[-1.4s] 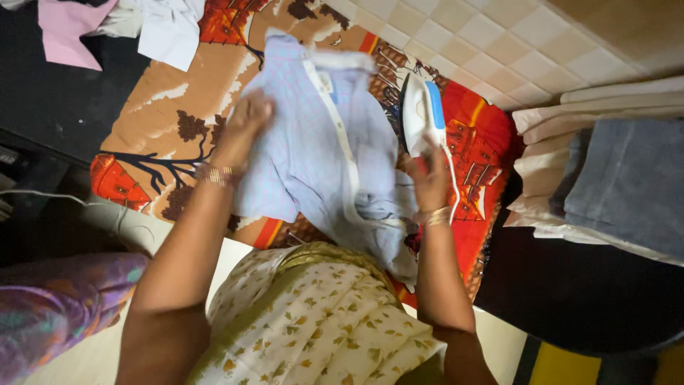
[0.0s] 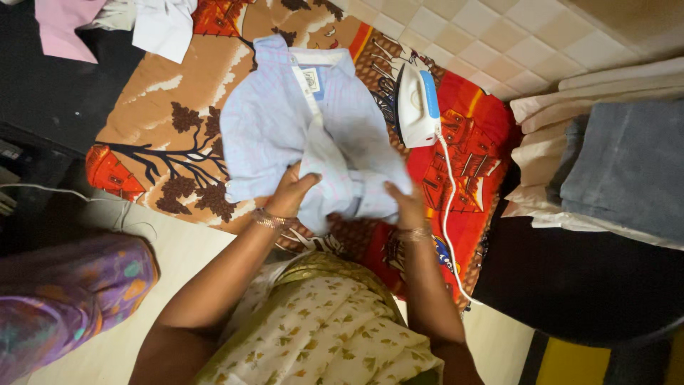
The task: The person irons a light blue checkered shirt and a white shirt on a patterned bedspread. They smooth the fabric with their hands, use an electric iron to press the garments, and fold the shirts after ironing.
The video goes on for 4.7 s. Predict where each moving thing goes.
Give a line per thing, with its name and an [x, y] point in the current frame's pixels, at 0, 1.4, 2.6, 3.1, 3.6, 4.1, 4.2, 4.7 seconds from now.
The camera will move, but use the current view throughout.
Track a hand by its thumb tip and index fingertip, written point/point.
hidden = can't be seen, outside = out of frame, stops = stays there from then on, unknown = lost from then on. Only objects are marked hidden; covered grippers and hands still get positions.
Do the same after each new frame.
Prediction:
light blue checkered shirt: [315, 144] [326, 206] [325, 173] [323, 187] stops
left hand: [320, 185]/[324, 173] [197, 169]/[187, 165] [321, 211]/[322, 193] [316, 231]/[319, 225] [326, 195]/[317, 182] [321, 181]/[323, 178] [322, 186]/[323, 186] [328, 199]/[319, 194]
right hand: [385, 192]/[387, 177] [422, 215]/[430, 210] [351, 191]/[352, 179] [365, 222]/[367, 213] [347, 187]/[348, 174] [344, 181]/[346, 176] [347, 178]/[347, 175] [336, 194]/[344, 190]

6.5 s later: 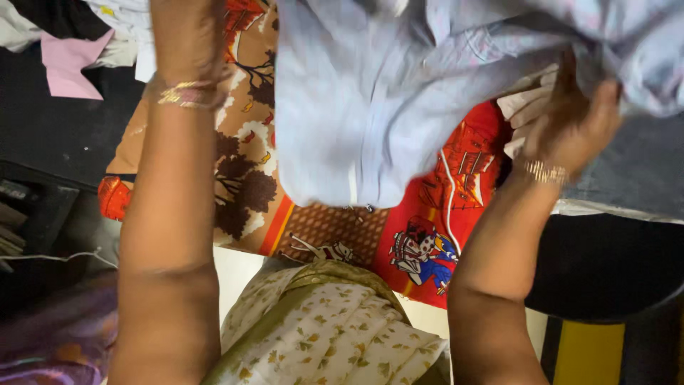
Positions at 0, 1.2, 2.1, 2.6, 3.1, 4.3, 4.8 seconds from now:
light blue checkered shirt: [395, 80] [294, 139] [288, 145] [291, 132] [292, 136] stops
white and blue electric iron: [404, 118] [404, 118] [429, 141] [324, 177] [314, 202] [388, 142] [320, 140]
right hand: [585, 95]/[614, 80] [430, 117]/[441, 107] [426, 161]/[450, 136] [333, 180]/[328, 150] [342, 177]/[341, 146] [388, 151]/[398, 126] [324, 148]/[321, 121]

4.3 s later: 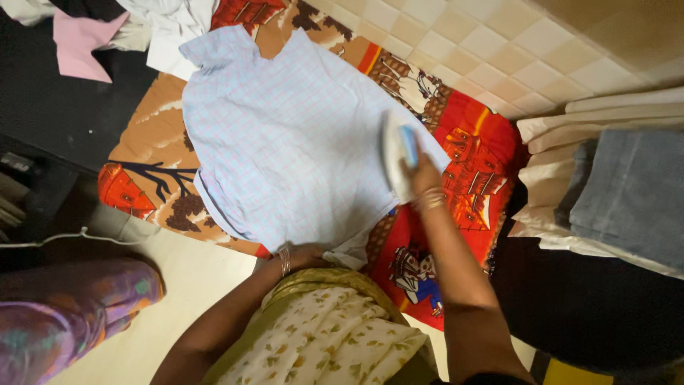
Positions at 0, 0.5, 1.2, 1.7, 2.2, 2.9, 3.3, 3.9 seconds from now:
light blue checkered shirt: [299, 144] [302, 142] [298, 151] [303, 147] [307, 144] [308, 136] [328, 129] [386, 138]
white and blue electric iron: [400, 155] [331, 149] [309, 146] [412, 166] [473, 196] stops
left hand: [330, 267]/[340, 255] [330, 266]/[339, 254] [332, 267]/[340, 255] [330, 268]/[338, 258] [331, 234]/[330, 232] [265, 192]/[264, 175] [274, 138]/[268, 132] [328, 59]/[333, 67]
right hand: [401, 164]/[414, 138] [336, 156]/[335, 128] [316, 157]/[309, 126] [411, 174]/[426, 146] [403, 210]/[435, 178] [433, 217]/[435, 216] [483, 202]/[496, 205] [476, 224]/[499, 220]

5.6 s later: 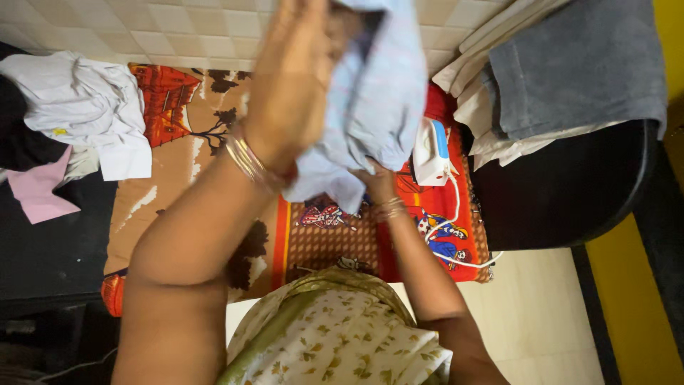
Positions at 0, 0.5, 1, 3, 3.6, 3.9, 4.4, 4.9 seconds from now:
light blue checkered shirt: [369, 107] [466, 94] [350, 108] [576, 93] [525, 86] [527, 81] stops
left hand: [308, 4]/[327, 10] [123, 5]/[146, 12] outside [522, 67]/[514, 5] [495, 165]/[492, 116] [408, 175]/[407, 153] [320, 233]/[311, 211] [212, 184]/[185, 171]
right hand: [355, 173]/[361, 165] [626, 138]/[623, 121] [502, 192]/[506, 187] outside [651, 67]/[631, 56] [622, 175]/[663, 130] [314, 207]/[312, 181] [303, 211]/[298, 187]

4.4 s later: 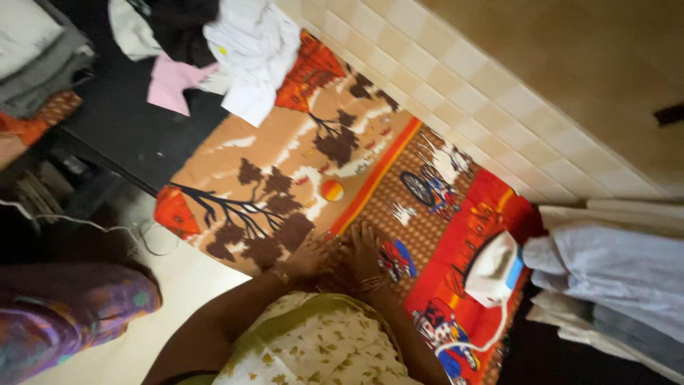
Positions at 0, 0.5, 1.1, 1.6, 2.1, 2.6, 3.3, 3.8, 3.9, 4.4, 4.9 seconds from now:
white shirt: [254, 51] [254, 51] [254, 51] [226, 14] [222, 19] [345, 182] [417, 149] [395, 191] [406, 202] [383, 205] [257, 104]
black garment: [184, 27] [184, 27] outside [182, 40] stops
left hand: [332, 271]/[337, 246] [276, 171]/[265, 149] [197, 18]/outside [239, 59]/[227, 63] [236, 53]/[221, 56] [358, 268]/[378, 265] [265, 89]/[253, 47] [256, 165]/[254, 160] [288, 206]/[294, 192] [288, 235]/[294, 231] [165, 119]/[154, 110]
right hand: [342, 246]/[355, 223] [331, 242]/[340, 219] [327, 242]/[337, 219] [323, 243]/[334, 219] [323, 245]/[333, 221] [332, 249]/[339, 231] [559, 250]/[570, 244] [539, 246]/[545, 239] [548, 249]/[555, 241] [514, 144]/[518, 131] [340, 159]/[328, 151]

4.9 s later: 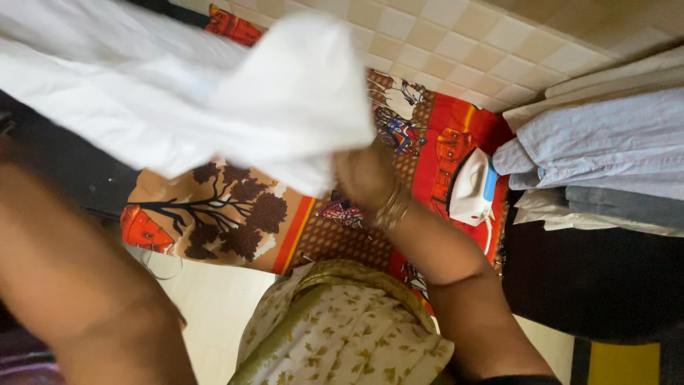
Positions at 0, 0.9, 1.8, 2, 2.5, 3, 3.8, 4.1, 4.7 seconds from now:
white and blue electric iron: [473, 187] [473, 187] [473, 187] [473, 187] [486, 186] [493, 186] [460, 188] [416, 211] [443, 156]
white shirt: [214, 102] [244, 160] [275, 158] [264, 158] [276, 136] [289, 154] [273, 149] [269, 148] [278, 148]
left hand: [121, 132]/[104, 125] [338, 268]/[338, 240] [339, 257]/[341, 244] [331, 261]/[332, 246] [330, 216]/[326, 216] [400, 276]/[406, 248] [387, 281]/[385, 262] [367, 249]/[367, 235] [352, 262]/[352, 224]
right hand: [330, 127]/[314, 120] [361, 202]/[378, 192] [435, 142]/[453, 134] [424, 170]/[424, 179] [452, 52]/[447, 56] [484, 179]/[505, 164] [442, 203]/[474, 174] [405, 229]/[422, 200] [432, 167]/[449, 142]

